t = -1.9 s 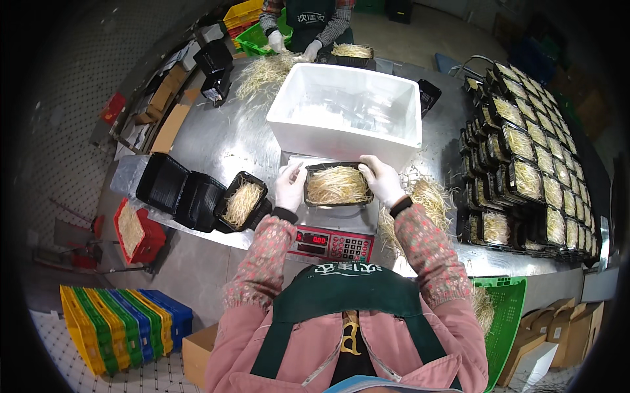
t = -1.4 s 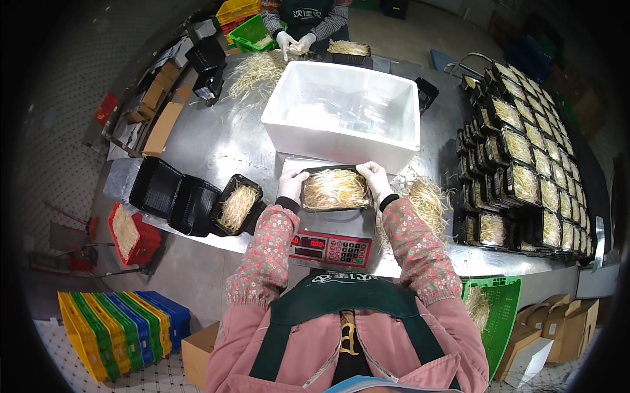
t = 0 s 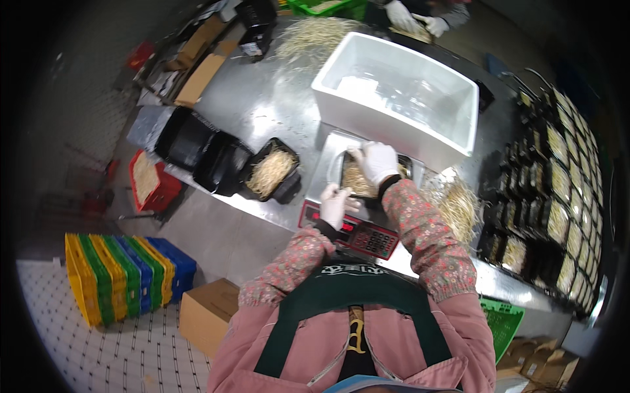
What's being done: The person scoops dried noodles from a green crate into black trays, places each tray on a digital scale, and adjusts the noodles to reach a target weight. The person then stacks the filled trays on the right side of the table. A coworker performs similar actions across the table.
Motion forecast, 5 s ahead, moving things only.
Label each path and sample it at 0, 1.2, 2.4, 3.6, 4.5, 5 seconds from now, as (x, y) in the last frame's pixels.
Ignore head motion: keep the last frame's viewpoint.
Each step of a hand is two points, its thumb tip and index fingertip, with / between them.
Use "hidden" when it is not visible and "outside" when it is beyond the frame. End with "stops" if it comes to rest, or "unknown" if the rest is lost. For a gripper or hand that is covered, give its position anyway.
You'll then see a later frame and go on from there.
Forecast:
black tray of noodles: (366, 179) (524, 265) (527, 254) stops
black tray of noodles: (271, 170) (381, 171) (381, 169) (381, 169) (381, 169) (384, 175)
bunch of pale noodles: (455, 208) (455, 208) (458, 210) (448, 206) (447, 199) (453, 195)
left hand: (349, 187)/(344, 191) (361, 189)/(371, 187) (431, 214)/(433, 205) (421, 226)/(420, 213) (418, 247)/(425, 238) (378, 183)/(384, 170)
right hand: (350, 149)/(367, 157) (516, 278)/(515, 281) (464, 228)/(465, 222) (455, 206)/(475, 182) (451, 217)/(471, 187) (451, 209)/(471, 183)

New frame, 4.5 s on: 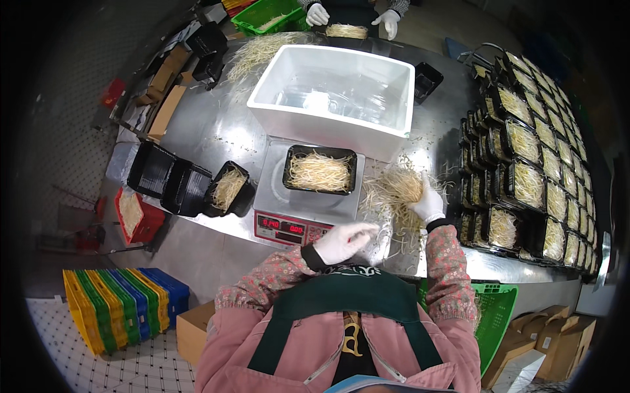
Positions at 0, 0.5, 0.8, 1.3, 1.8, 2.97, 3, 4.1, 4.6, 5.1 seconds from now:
bunch of pale noodles: (402, 188) (403, 182) (320, 170) (315, 171) (328, 178) (333, 178) (332, 179) (320, 179) stops
left hand: (366, 239)/(374, 229) (322, 183)/(327, 170) (291, 162)/(290, 144) (308, 173)/(300, 153) (318, 176)/(319, 156) (316, 173)/(315, 155) (316, 176)/(316, 159) (255, 153)/(261, 143) (310, 179)/(310, 161) (274, 168)/(270, 151)
right hand: (411, 205)/(427, 171) (404, 196)/(422, 166) (341, 177)/(338, 146) (316, 190)/(320, 150) (336, 188)/(338, 163) (353, 189)/(359, 177) (353, 185)/(358, 183) (363, 182)/(376, 149) (335, 185)/(331, 174) (391, 197)/(394, 183)

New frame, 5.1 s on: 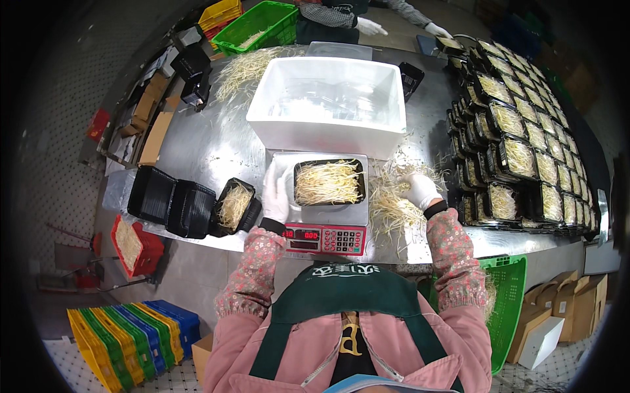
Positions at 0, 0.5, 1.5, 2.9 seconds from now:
left hand: (281, 178)/(273, 162) (317, 185)/(313, 167) (322, 183)/(323, 167) (308, 170)/(306, 152)
right hand: (395, 191)/(396, 177) (363, 183)/(361, 175) (356, 167)/(356, 165) (350, 164)/(349, 150)

